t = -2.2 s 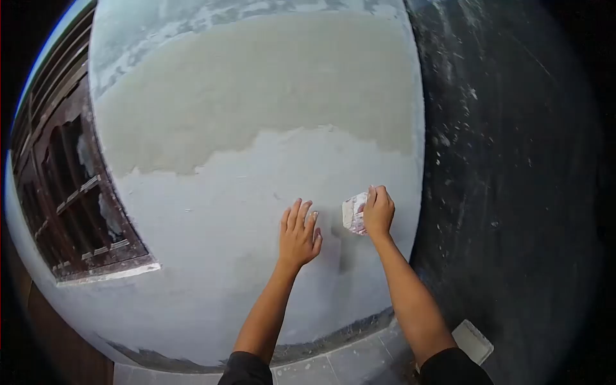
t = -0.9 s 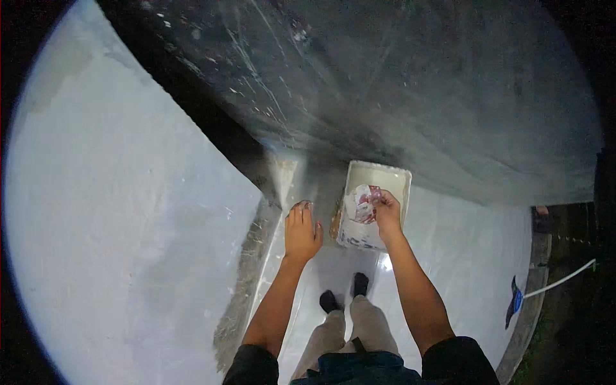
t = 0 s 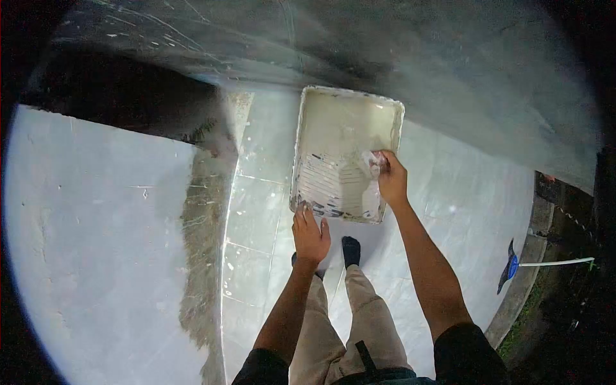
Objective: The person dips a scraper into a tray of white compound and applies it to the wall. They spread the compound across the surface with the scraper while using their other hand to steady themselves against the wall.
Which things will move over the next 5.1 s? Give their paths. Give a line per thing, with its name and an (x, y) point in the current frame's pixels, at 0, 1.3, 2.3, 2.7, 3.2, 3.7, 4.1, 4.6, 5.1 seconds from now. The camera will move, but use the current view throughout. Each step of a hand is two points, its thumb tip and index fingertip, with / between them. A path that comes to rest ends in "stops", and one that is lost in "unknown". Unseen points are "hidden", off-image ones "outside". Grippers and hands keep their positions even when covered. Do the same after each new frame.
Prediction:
red plastic scraper smeared with white compound: (373, 164) (351, 150) (339, 138) (341, 142) (335, 158) (328, 170) (301, 156) (250, 155) (274, 276)
left hand: (323, 221)/(309, 205) (322, 210)/(304, 208) (318, 209)/(302, 206) (319, 208)/(302, 204) (317, 208)/(306, 206) (293, 210)/(266, 208) (259, 214)/(211, 210) (217, 272)/(146, 285) (251, 382)/outside
right hand: (383, 162)/(378, 151) (360, 149)/(354, 140) (345, 132)/(339, 122) (346, 135)/(341, 123) (340, 147)/(334, 135) (337, 161)/(329, 151) (319, 151)/(313, 139) (285, 146)/(253, 122) (350, 220)/(257, 198)

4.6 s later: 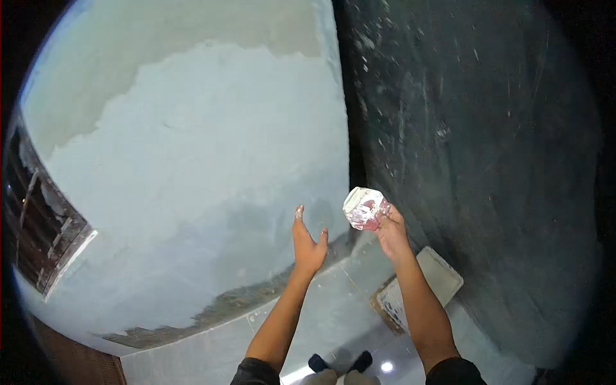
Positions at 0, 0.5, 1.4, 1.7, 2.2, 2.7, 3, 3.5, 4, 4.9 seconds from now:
red plastic scraper smeared with white compound: (366, 209) (362, 200) (348, 176) (337, 159) (303, 191) (336, 149) (338, 133) (329, 143) (346, 130) (310, 147)
left hand: (323, 231)/(299, 209) (313, 239)/(292, 217) (283, 234)/(287, 215) (266, 195)/(275, 175) (260, 199)/(259, 188) (274, 173)/(287, 156) (270, 168)/(284, 152) (270, 168)/(282, 151) (270, 166)/(279, 151) (269, 166)/(275, 150)
right hand: (377, 213)/(373, 200) (378, 205)/(369, 189) (355, 185)/(354, 170) (336, 180)/(343, 164) (311, 205)/(315, 188) (345, 144)/(362, 127) (340, 131)/(352, 117) (334, 136)/(344, 125) (346, 130)/(358, 115) (328, 138)/(335, 123)

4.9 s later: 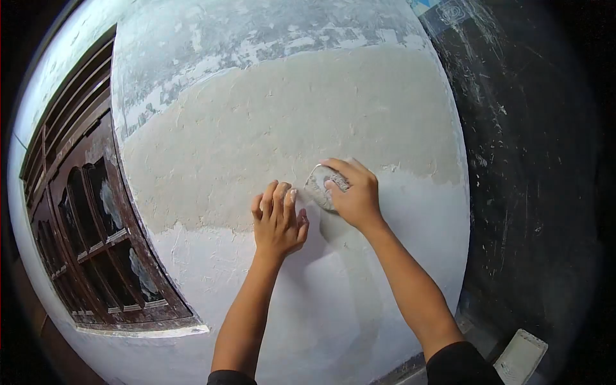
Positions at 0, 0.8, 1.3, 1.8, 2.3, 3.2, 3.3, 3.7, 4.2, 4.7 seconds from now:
red plastic scraper smeared with white compound: (326, 186) (338, 183) (348, 170) (367, 176) (370, 166) (335, 190) (336, 197) (350, 181) (338, 162) (349, 165)
right hand: (343, 176)/(339, 156) (351, 175)/(349, 154) (352, 170)/(353, 149) (378, 172)/(383, 154) (378, 164)/(386, 142) (330, 208)/(328, 203) (331, 213)/(330, 208) (361, 183)/(365, 160) (350, 156)/(334, 131) (360, 159)/(357, 133)

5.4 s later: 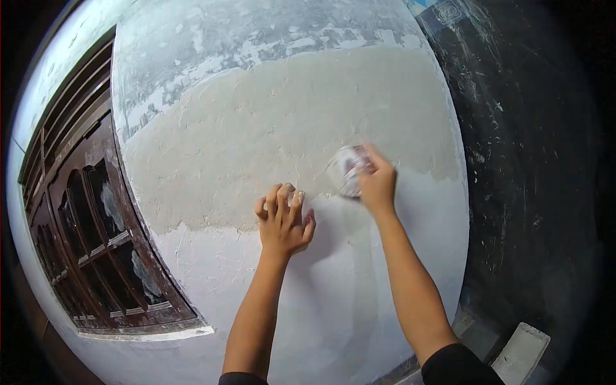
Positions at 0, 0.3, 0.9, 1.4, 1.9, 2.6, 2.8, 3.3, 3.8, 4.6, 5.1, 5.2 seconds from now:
red plastic scraper smeared with white compound: (350, 170) (380, 168) (430, 184) (446, 201) (475, 220) (504, 278) (505, 284) (503, 281) (503, 283) (472, 266) (463, 232) (464, 232)
left hand: (308, 214)/(302, 193) (308, 212)/(306, 195) (401, 218)/(398, 201) (415, 215)/(411, 199) (439, 235)/(440, 222) (454, 314)/(447, 301) (458, 312)/(446, 308) (458, 311)/(445, 315) (454, 310)/(443, 318) (446, 279)/(442, 265) (435, 245)/(425, 227) (436, 244)/(426, 227)
right hand: (366, 169)/(368, 145) (392, 166)/(398, 144) (439, 183)/(441, 171) (452, 199)/(454, 186) (480, 219)/(481, 211) (506, 284)/(510, 273) (504, 292)/(509, 282) (507, 283)/(508, 274) (505, 282)/(508, 275) (476, 264)/(478, 260) (469, 232)/(470, 225) (469, 232)/(469, 224)

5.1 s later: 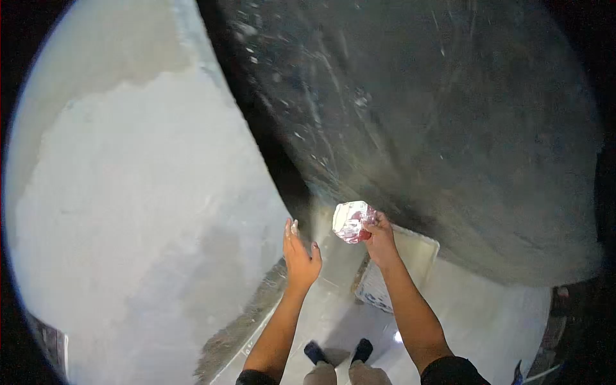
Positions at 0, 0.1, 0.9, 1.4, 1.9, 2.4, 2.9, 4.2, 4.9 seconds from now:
red plastic scraper smeared with white compound: (354, 221) (355, 220) (348, 212) (315, 180) (273, 206) (325, 175) (331, 157) (275, 184) (299, 164)
left hand: (313, 247)/(294, 222) (314, 248)/(295, 225) (309, 273)/(307, 256) (237, 250)/(243, 233) (235, 246)/(239, 237) (250, 234)/(255, 223) (254, 216)/(257, 204) (257, 227)/(246, 221) (258, 220)/(255, 204)
right hand: (364, 223)/(364, 210) (364, 222)/(362, 208) (358, 218)/(351, 200) (327, 196)/(321, 176) (269, 225)/(263, 212) (332, 174)/(349, 144) (328, 157)/(343, 136) (278, 181)/(288, 153) (300, 166)/(305, 142)

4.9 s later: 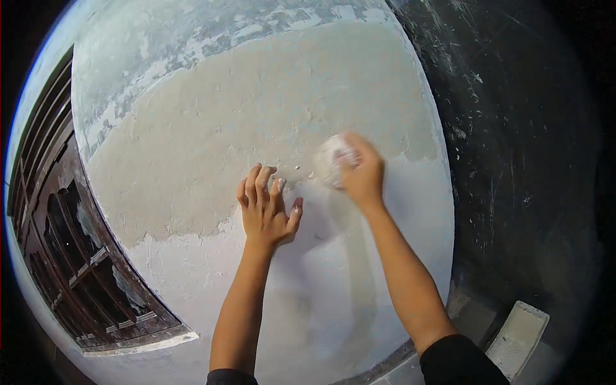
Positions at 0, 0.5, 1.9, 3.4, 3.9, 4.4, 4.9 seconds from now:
red plastic scraper smeared with white compound: (337, 161) (323, 160) (390, 147) (387, 168) (447, 200) (448, 201) (453, 207)
left hand: (295, 201)/(284, 178) (296, 202)/(286, 180) (301, 204)/(291, 181) (324, 208)/(324, 193) (397, 230)/(396, 218) (394, 215)/(394, 196) (406, 226)/(414, 208)
right hand: (340, 163)/(337, 140) (329, 157)/(333, 133) (395, 146)/(405, 129) (395, 168)/(398, 144) (455, 203)/(464, 189) (455, 203)/(461, 188) (458, 208)/(462, 195)

